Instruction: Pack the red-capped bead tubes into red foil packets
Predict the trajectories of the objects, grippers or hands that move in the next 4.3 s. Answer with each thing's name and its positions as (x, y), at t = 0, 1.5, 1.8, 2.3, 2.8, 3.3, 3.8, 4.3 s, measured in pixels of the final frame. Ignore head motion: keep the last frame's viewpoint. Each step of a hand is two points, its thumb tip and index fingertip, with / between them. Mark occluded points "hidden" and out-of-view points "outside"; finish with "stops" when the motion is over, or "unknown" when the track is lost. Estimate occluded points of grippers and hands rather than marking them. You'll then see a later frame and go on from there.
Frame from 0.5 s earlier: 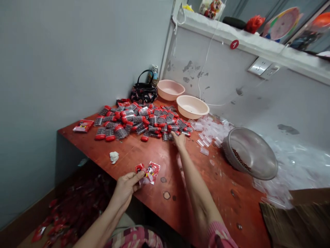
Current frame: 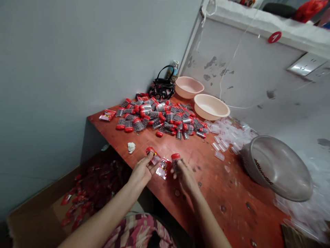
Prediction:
red foil packet: (153, 156) (165, 161) (162, 163) (165, 166) hidden hidden hidden hidden
red-capped bead tube: (176, 163) (169, 174) (166, 171) hidden hidden hidden hidden hidden
red foil packet: (164, 168) (164, 168) (164, 168) (164, 168) (164, 168) (171, 169) (158, 167) (143, 164)
left hand: (152, 154)/(152, 154) (169, 165)/(170, 168) (167, 162)/(166, 164) (170, 172)/(171, 175) (147, 175)/(150, 170) (166, 168)/(169, 163) (158, 166)/(159, 169) (146, 160)/(145, 163)
right hand: (179, 158)/(175, 161) (171, 174)/(173, 172) (170, 178)/(172, 176) (168, 174)/(171, 175) (181, 173)/(180, 177) (176, 170)/(177, 167) (164, 150)/(164, 149) (162, 135)/(159, 135)

